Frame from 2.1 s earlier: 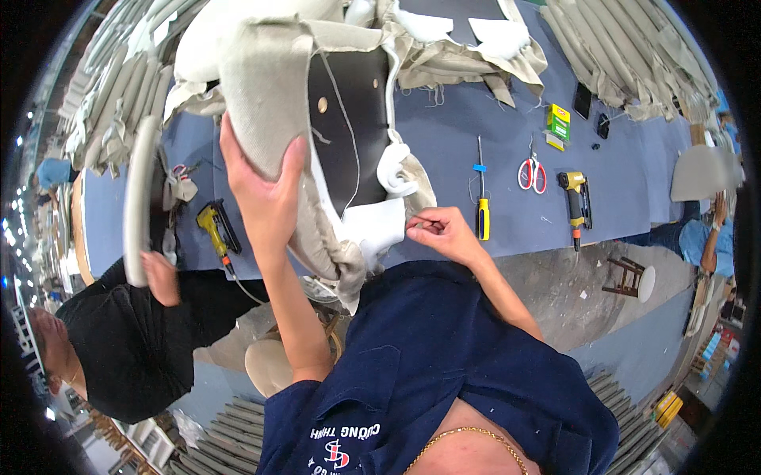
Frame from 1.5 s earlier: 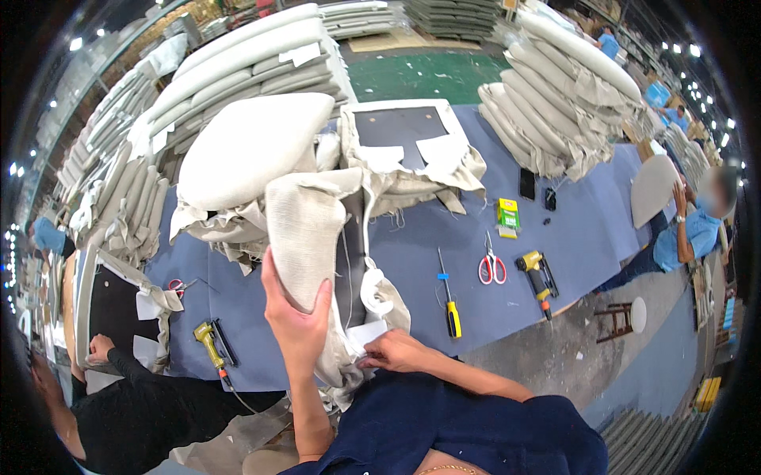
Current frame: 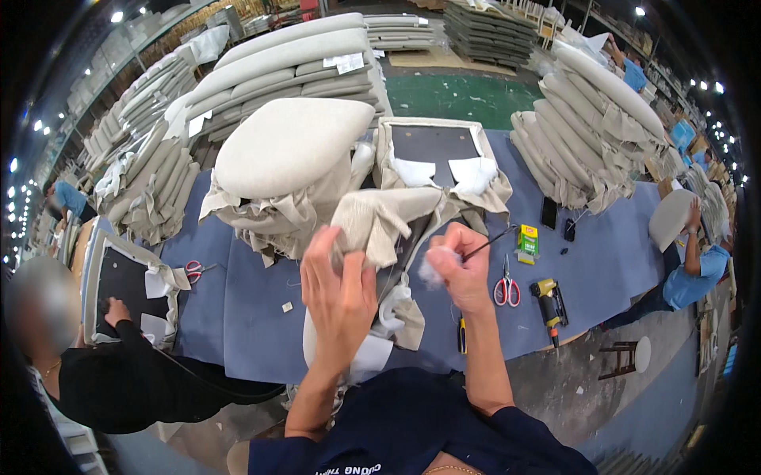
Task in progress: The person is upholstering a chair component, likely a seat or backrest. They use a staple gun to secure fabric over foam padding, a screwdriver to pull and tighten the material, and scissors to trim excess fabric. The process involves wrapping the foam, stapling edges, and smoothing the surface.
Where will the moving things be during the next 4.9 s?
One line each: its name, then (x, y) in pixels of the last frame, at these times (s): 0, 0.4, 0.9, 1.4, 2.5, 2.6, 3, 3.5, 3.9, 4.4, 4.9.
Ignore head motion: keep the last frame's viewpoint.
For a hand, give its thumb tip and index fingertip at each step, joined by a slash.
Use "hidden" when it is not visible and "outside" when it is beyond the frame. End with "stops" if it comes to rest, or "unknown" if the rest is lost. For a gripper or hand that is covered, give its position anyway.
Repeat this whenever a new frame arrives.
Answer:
beige fabric-covered seat cushion with black backing: (375, 267) (373, 277) (373, 282) (371, 275) (396, 288) (404, 288) (416, 290) (428, 311) (429, 317) (422, 306) (417, 308)
thin dark metal rod: (483, 246) (430, 255) (388, 263) (377, 278) hidden hidden hidden hidden hidden hidden hidden
small wad of white padding: (436, 265) (374, 261) hidden hidden hidden hidden hidden hidden hidden hidden hidden
left hand: (362, 270)/(357, 264) (355, 246)/(355, 247) (344, 253)/(345, 252) (355, 260)/(354, 260) (417, 303)/(409, 298) (426, 308)/(416, 301) (443, 287)/(440, 250) (461, 299)/(478, 263) (467, 310)/(484, 272) (451, 298)/(469, 274) (435, 301)/(462, 273)
right hand: (425, 252)/(448, 264) (376, 265)/(381, 258) (399, 277)/(400, 276) (385, 291)/(383, 290) (432, 307)/(431, 295) (440, 306)/(439, 294) (455, 306)/(466, 322) (464, 329)/(466, 325) (463, 329)/(471, 323) (467, 337)/(471, 334) (457, 333)/(460, 334)

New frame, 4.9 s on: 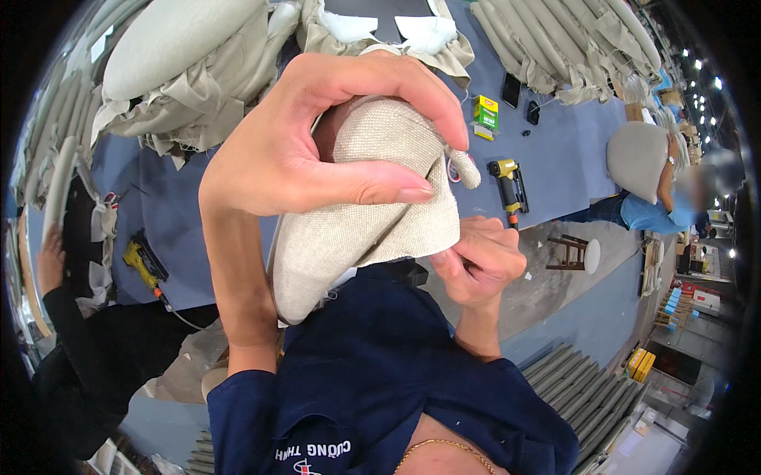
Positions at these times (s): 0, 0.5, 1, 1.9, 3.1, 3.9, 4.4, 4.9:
beige fabric-covered seat cushion with black backing: (363, 211) (352, 202) (346, 176) (352, 184) (408, 201) (238, 185) (299, 154) (403, 139)
left hand: (395, 196)/(447, 146) (372, 209)/(429, 152) (346, 223)/(399, 160) (347, 251)/(397, 187) (437, 248)/(468, 211) (235, 253)/(153, 159) (277, 216)/(201, 181) (416, 116)/(421, 50)
right hand: (426, 237)/(429, 238) (407, 244)/(412, 242) (404, 254)/(406, 243) (382, 278)/(386, 261) (412, 273)/(416, 255) (419, 215)/(418, 216) (484, 203)/(501, 186) (497, 201)/(509, 175)

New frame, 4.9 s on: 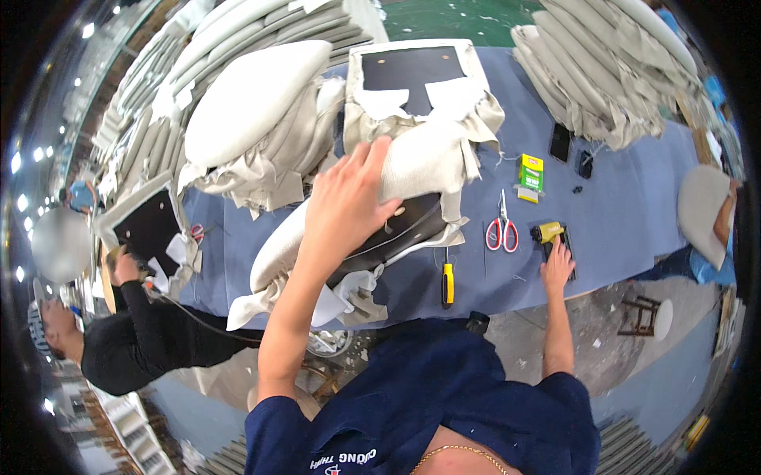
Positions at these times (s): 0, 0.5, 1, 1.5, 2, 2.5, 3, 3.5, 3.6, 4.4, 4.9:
beige fabric-covered seat cushion with black backing: (375, 226) (370, 202) (382, 200) (397, 210) (399, 213) (378, 217) (386, 220) (377, 234) (364, 233) (349, 231) (352, 238)
yellow pneumatic staple gun: (553, 246) (523, 247) (489, 193) (501, 190) (490, 210) (482, 216) (467, 225) (447, 245) (455, 251) (421, 230) (405, 255)
left hand: (391, 204)/(385, 144) (404, 105)/(392, 120) (427, 124)/(416, 114) (418, 150)/(434, 111) (408, 166)/(440, 114) (409, 133)/(400, 121) (395, 179)/(424, 126) (394, 198)/(422, 132) (396, 184)/(411, 139) (374, 184)/(394, 135) (361, 206)/(398, 144)
right hand: (548, 267)/(560, 239) (507, 258)/(513, 249) (448, 215)/(461, 198) (448, 212)/(463, 189) (448, 224)/(456, 204) (439, 228)/(447, 210) (428, 236)/(438, 216) (419, 248)/(428, 233) (428, 249)/(437, 237) (401, 236)/(411, 218) (391, 255)/(398, 240)

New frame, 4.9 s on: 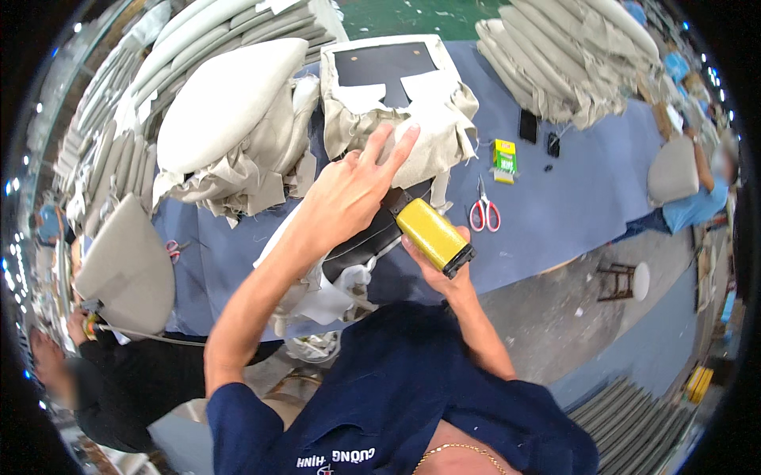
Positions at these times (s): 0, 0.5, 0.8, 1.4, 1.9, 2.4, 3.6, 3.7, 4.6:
beige fabric-covered seat cushion with black backing: (369, 226) (349, 215) (343, 224) (332, 234) (334, 236) (345, 230) (388, 230) (409, 229) (432, 265)
yellow pneumatic staple gun: (430, 234) (419, 213) (409, 209) (412, 245) (396, 246) (373, 278) (512, 246) stops
yellow-handled screwdriver: (444, 279) (444, 279) (444, 279) hidden hidden hidden (436, 253) (437, 253) (618, 224)
left hand: (371, 194)/(413, 129) (355, 154)/(352, 134) (345, 175)/(359, 126) (331, 196)/(344, 149) (327, 206)/(335, 161) (310, 228)/(333, 168) (327, 301)/(289, 237) (364, 284)/(344, 197) (543, 186)/(524, 227)
right hand: (403, 240)/(409, 224) (388, 220)/(396, 210) (378, 222)/(389, 206) (378, 253)/(386, 241) (364, 252)/(371, 240) (352, 282)/(354, 266) (434, 266)/(445, 255) (430, 269)/(441, 254) (602, 224)/(613, 212)

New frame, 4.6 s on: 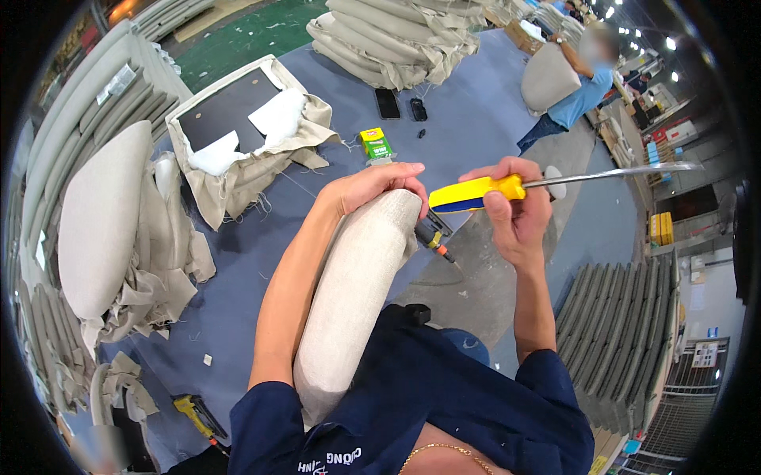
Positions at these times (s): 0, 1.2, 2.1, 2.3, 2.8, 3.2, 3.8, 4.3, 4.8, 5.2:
beige fabric-covered seat cushion with black backing: (354, 297) (318, 300) (287, 408) (315, 400) (294, 329) (291, 339) (291, 341) (293, 324) (313, 327) (310, 327)
yellow-handled screwdriver: (517, 186) (514, 183) (360, 221) stops
red-and-white-handled scissors: (379, 204) (379, 204) (379, 204) (379, 204) (379, 204) (379, 204) (386, 196) (456, 296) (442, 342) (429, 341)
left hand: (424, 171)/(422, 217) (364, 208)/(361, 212) outside outside (375, 373)/(372, 367) (371, 389)/(363, 385) (375, 396)/(384, 388) (366, 345)/(381, 324) (386, 331)/(378, 327) (388, 338)/(383, 328)
right hand: (500, 189)/(507, 170) (498, 180)/(493, 168) (363, 314)/(366, 320) (362, 323)/(365, 331) (306, 250)/(296, 233) (378, 268)/(372, 252) (387, 202)/(391, 185) (450, 304)/(445, 292) (445, 340)/(441, 356) (425, 336)/(433, 355)

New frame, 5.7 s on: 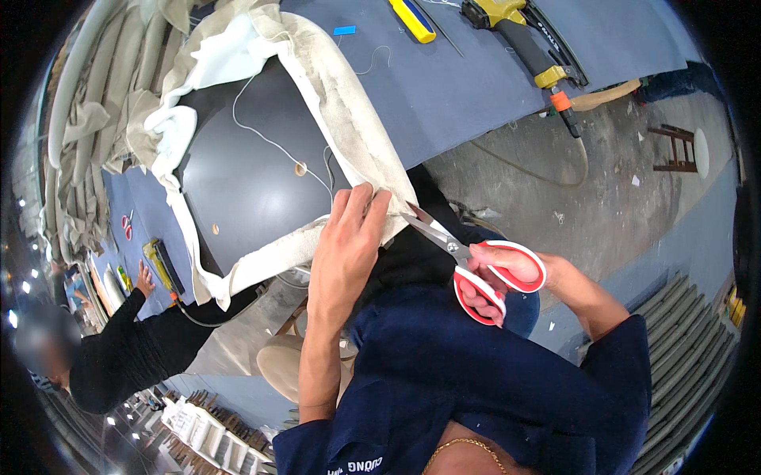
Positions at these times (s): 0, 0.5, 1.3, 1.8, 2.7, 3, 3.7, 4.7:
beige fabric-covered seat cushion with black backing: (262, 160) (270, 165) (270, 145) (258, 148) (261, 152) (261, 152) (261, 152) (252, 134)
red-and-white-handled scissors: (470, 259) (472, 255) (444, 216) (422, 177) (474, 247) (478, 259) (458, 76) (465, 80)
small strip of pale fabric: hidden hidden hidden hidden (343, 222) (417, 181) hidden hidden
left hand: (374, 224)/(386, 194) (374, 220)/(388, 200) (376, 192)/(382, 182) (364, 194)/(364, 184) (353, 220)/(338, 207) (416, 210)/(392, 199) (332, 268)/(310, 253) (427, 164)/(416, 153)
right hand: (469, 242)/(477, 299) (469, 242)/(486, 298) (441, 190)/(451, 247) (399, 153)/(438, 202) (475, 237)/(471, 268) (478, 251)/(476, 283) (461, 113)/(473, 81) (435, 153)/(435, 128)

